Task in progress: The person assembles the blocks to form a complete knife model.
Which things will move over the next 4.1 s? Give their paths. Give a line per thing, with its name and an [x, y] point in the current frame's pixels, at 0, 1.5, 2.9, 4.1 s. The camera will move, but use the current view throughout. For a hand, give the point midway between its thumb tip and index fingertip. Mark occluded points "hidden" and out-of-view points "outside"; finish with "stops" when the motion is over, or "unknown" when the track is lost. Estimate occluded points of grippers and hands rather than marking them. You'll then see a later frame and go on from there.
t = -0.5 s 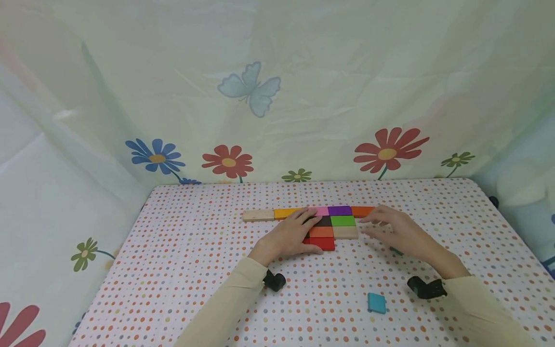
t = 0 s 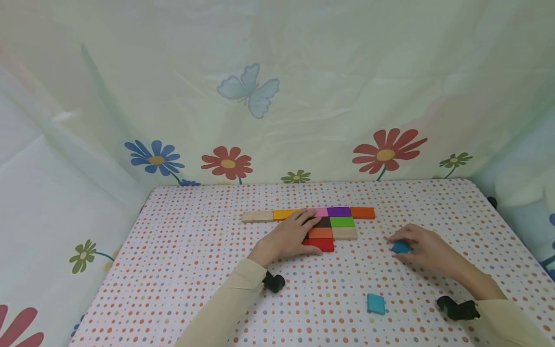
small blue square block: [401, 247] [392, 239] [361, 222] [361, 224]
right hand: [403, 251] [399, 242] [367, 224] [368, 235]

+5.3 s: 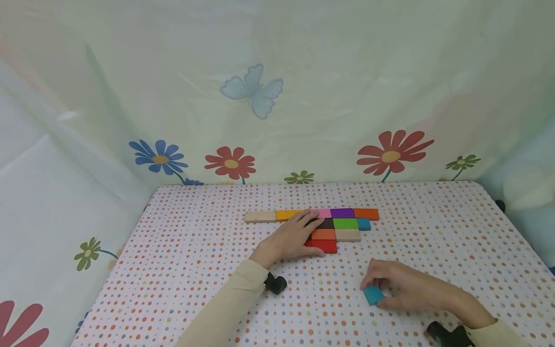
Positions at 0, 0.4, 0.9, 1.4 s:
small turquoise square block: [374, 295] [354, 251] [346, 244] [345, 246]
right hand: [379, 298] [360, 254] [352, 245] [352, 248]

